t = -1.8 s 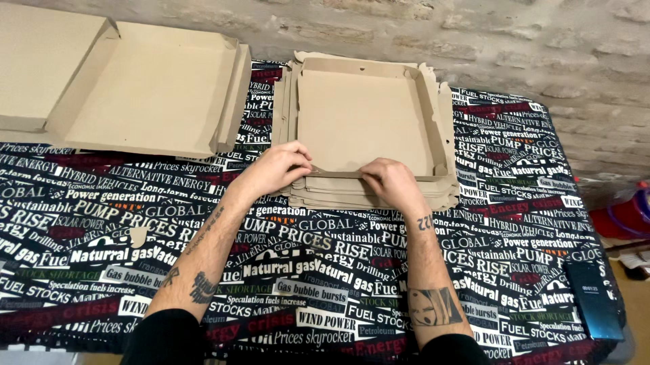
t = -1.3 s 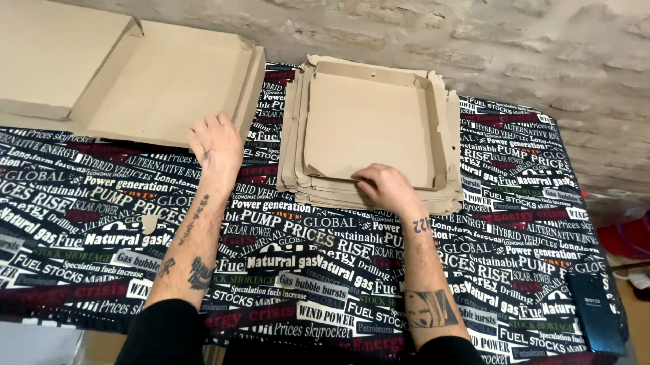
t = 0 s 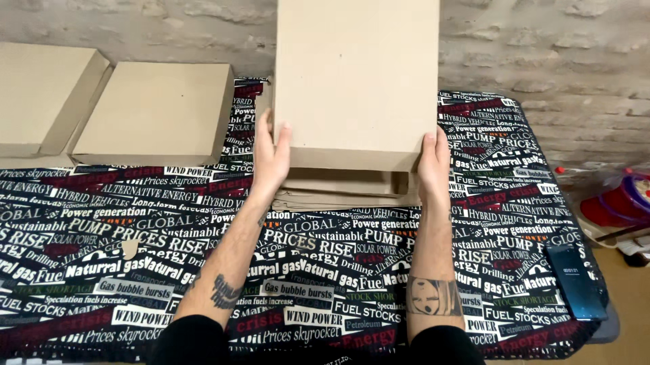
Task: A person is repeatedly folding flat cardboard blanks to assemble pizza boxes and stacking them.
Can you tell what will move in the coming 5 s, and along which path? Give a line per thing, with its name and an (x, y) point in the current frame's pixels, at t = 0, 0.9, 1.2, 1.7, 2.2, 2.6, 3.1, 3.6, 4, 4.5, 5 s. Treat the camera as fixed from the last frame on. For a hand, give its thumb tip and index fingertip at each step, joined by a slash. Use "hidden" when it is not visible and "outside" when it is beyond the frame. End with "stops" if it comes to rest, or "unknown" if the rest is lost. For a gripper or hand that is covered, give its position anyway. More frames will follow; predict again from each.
brown cardboard pizza box lid: (356, 76) (335, 119) (333, 129) (334, 140) (333, 139) (325, 140) (306, 151) (229, 125) outside outside (4, 117)
left hand: (287, 122)/(270, 110) (278, 139)/(270, 139) (270, 146)/(266, 147) (269, 163)/(267, 159) (276, 170)/(266, 159) (260, 158)/(253, 153) (279, 184)/(256, 134) (220, 181)/(196, 144) (96, 152)/(44, 164) (150, 119)/(96, 101) outside
right hand: (431, 133)/(434, 124) (399, 153)/(403, 154) (391, 167)/(401, 160) (400, 187)/(409, 175) (400, 191)/(409, 177) (399, 181)/(402, 172) (427, 182)/(423, 160) (385, 192)/(395, 158) (361, 205)/(358, 186) (358, 209)/(356, 192) (357, 209)/(353, 193)

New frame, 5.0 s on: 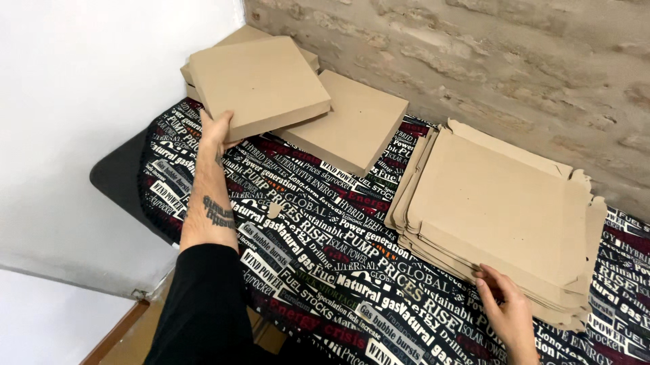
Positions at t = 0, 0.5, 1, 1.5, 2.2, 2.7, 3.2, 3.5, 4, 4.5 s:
brown cardboard pizza box lid: (259, 85) (242, 68) (243, 61) (251, 54) (314, 77) stops
brown cardboard pizza box lid: (498, 206) (498, 206) (498, 206) (498, 206) (499, 199) (505, 200) (508, 191) (514, 193) (516, 199) (477, 194)
left hand: (231, 112)/(216, 108) (270, 114)/(217, 109) (260, 114)/(255, 98) (271, 106)/(264, 88) (407, 213)/(417, 198) (421, 220)/(421, 221) (445, 196)/(441, 200) (439, 216)/(445, 213) (445, 229)/(449, 223) (397, 192)/(419, 179)
right hand: (478, 284)/(479, 267) (474, 283)/(474, 266) (471, 284)/(472, 267) (467, 282)/(469, 265) (456, 256)/(458, 242) (457, 254)/(458, 243) (469, 237)/(467, 230) (480, 236)/(477, 235) (467, 239)/(461, 234) (469, 255)/(458, 261)

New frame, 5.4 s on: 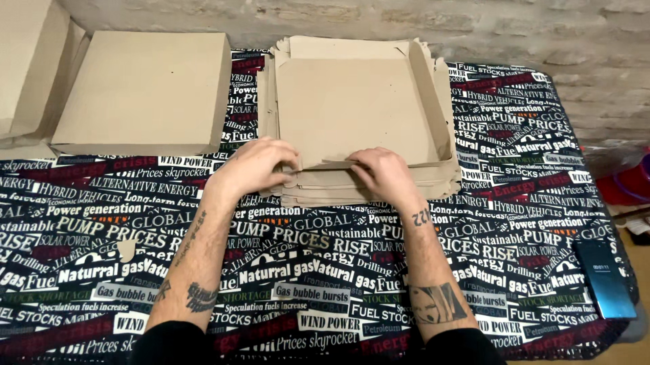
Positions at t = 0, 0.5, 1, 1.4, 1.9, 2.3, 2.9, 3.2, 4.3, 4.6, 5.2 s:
brown cardboard pizza box lid: (357, 109) (363, 109) (365, 113) (365, 112) (365, 112) (348, 125) (352, 112) (359, 113) (330, 105) (348, 113) (356, 109)
left hand: (287, 183)/(297, 173) (314, 173)/(316, 172) (310, 178)/(312, 177) (316, 180)/(319, 181) (294, 158)/(310, 151) (260, 142)/(279, 124) (301, 174)/(304, 166) (263, 185)/(282, 162) (271, 160)/(270, 154) (312, 177)/(315, 162) (293, 168)/(288, 166)
right hand: (352, 167)/(347, 162) (345, 171)/(343, 168) (333, 169)/(342, 170) (326, 171)/(333, 174) (375, 178)/(362, 169) (376, 186)/(365, 196) (356, 173)/(352, 149) (351, 174)/(340, 168) (415, 144)/(405, 136) (343, 174)/(338, 161) (361, 166)/(355, 163)

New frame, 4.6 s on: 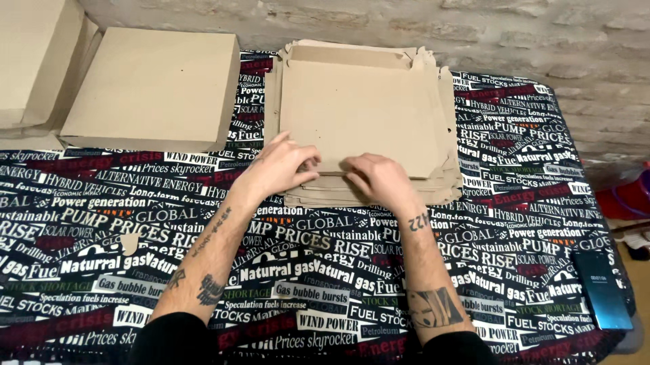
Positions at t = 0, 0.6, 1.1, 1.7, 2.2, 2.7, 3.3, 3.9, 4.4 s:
brown cardboard pizza box lid: (353, 117) (362, 113) (365, 111) (278, 104) (156, 109) (144, 94) (139, 91) stops
brown cardboard pizza box base: hidden hidden hidden (353, 114) (353, 114) (353, 114) (359, 101) (363, 104) (369, 105)
left hand: (316, 179)/(320, 164) (297, 169)/(293, 167) (307, 169)/(308, 164) (192, 136)/(197, 130) (75, 165)/(65, 158) (66, 151)/(35, 121) (283, 176)/(293, 170) (294, 156)/(294, 154) (299, 153)/(307, 151)
right hand: (347, 177)/(342, 164) (364, 169)/(359, 167) (359, 169)/(354, 167) (383, 151)/(380, 132) (367, 164)/(361, 150) (342, 189)/(341, 167) (359, 158)/(357, 160) (358, 159)/(356, 162) (353, 172)/(338, 169)

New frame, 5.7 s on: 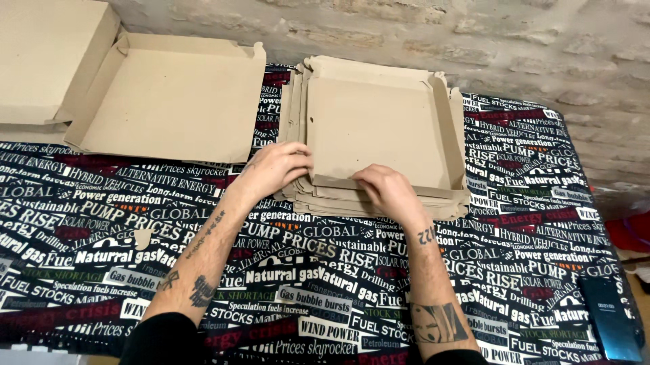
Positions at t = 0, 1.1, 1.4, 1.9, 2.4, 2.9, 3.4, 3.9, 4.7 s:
brown cardboard pizza box base: (378, 127) (347, 123) (361, 128) (365, 128) (372, 127) (365, 126) (367, 122) (371, 125) (372, 132)
left hand: (306, 171)/(313, 168) (301, 173)/(301, 169) (307, 192)/(313, 171) (301, 173)/(299, 171) (307, 177)/(308, 176) (282, 153)/(304, 135) (307, 177)/(303, 173) (307, 182)/(308, 180) (247, 155)/(224, 140)
right hand: (361, 183)/(353, 181) (402, 165)/(393, 152) (353, 188)/(344, 185) (361, 185)/(353, 183) (362, 184)/(354, 181) (379, 186)/(363, 191) (371, 178)/(369, 160) (358, 184)/(355, 183) (342, 190)/(333, 189)

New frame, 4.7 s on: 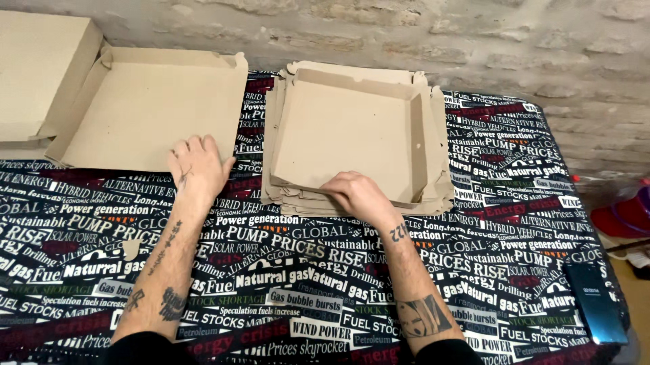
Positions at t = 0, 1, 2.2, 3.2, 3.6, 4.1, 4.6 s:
brown cardboard pizza box lid: (152, 109) (149, 48) (369, 120) (357, 140) (359, 147) stops
brown cardboard pizza box base: (350, 134) (361, 207) (361, 207) (361, 207) hidden hidden hidden
left hand: (233, 163)/(210, 149) (85, 91)/(101, 95) (311, 133)/(287, 139) (281, 168)/(282, 178) (282, 178)/(275, 194) (281, 183)/(272, 201) (287, 190)/(276, 202)
right hand: (327, 193)/(319, 192) (335, 180)/(337, 166) (427, 146)/(433, 149) (415, 164)/(422, 163) (421, 184)/(428, 176) (419, 203)/(429, 191) (425, 193)/(425, 202)

